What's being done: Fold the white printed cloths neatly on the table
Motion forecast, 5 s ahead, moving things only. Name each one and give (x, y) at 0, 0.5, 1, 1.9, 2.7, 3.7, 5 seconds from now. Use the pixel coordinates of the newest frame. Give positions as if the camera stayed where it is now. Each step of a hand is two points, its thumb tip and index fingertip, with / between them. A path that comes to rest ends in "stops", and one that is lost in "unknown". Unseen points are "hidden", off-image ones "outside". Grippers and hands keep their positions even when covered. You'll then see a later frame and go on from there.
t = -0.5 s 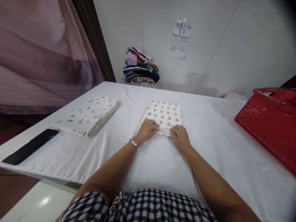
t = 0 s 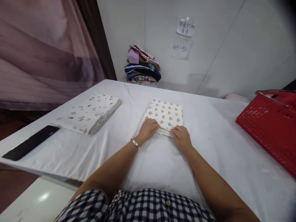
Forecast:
white cloth with grey crown print: (164, 117) (164, 116) (164, 116) (164, 119) (175, 126) (211, 121) hidden
left hand: (159, 126)/(160, 129) (159, 129)/(160, 128) (158, 130)/(160, 129) (151, 116)/(148, 114) (175, 125)/(170, 126) (173, 144)/(176, 143) (156, 132)/(160, 131)
right hand: (173, 131)/(169, 131) (171, 132)/(168, 131) (170, 134)/(168, 131) (175, 119)/(177, 116) (184, 125)/(181, 111) (231, 134)/(229, 113) (196, 163)/(189, 164)

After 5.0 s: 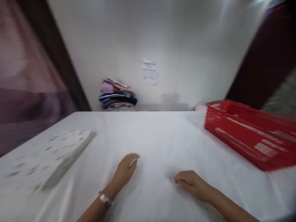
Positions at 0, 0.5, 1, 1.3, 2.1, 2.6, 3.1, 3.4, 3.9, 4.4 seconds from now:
white cloth with small mixed motifs: (49, 158) (52, 156) (98, 142) (148, 152) (135, 152) (133, 153) (128, 153) (122, 157) (128, 162) (131, 166)
left hand: (136, 160)/(140, 158) (66, 164)/(68, 156) (96, 146)/(97, 142) (152, 171)/(150, 170) (88, 147)/(88, 148) (119, 151)/(121, 151) (139, 154)/(139, 156) (132, 159)/(135, 158) (115, 172)/(118, 170) (86, 182)/(83, 176)

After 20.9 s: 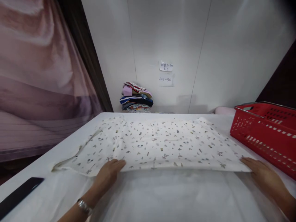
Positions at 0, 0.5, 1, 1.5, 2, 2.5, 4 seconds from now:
white cloth with small mixed motifs: (155, 145) (153, 163) (158, 158) (158, 154) (159, 156) (160, 156) (166, 147)
left hand: (115, 172)/(126, 166) (132, 157)/(134, 154) (147, 130)/(148, 130) (148, 124)/(147, 124) (154, 125)/(153, 125) (153, 124)/(152, 125) (162, 128)/(163, 126)
right hand: (252, 175)/(240, 163) (239, 171)/(229, 163) (187, 127)/(184, 126) (187, 125)/(187, 125) (183, 127)/(183, 127) (181, 124)/(183, 126) (217, 130)/(220, 130)

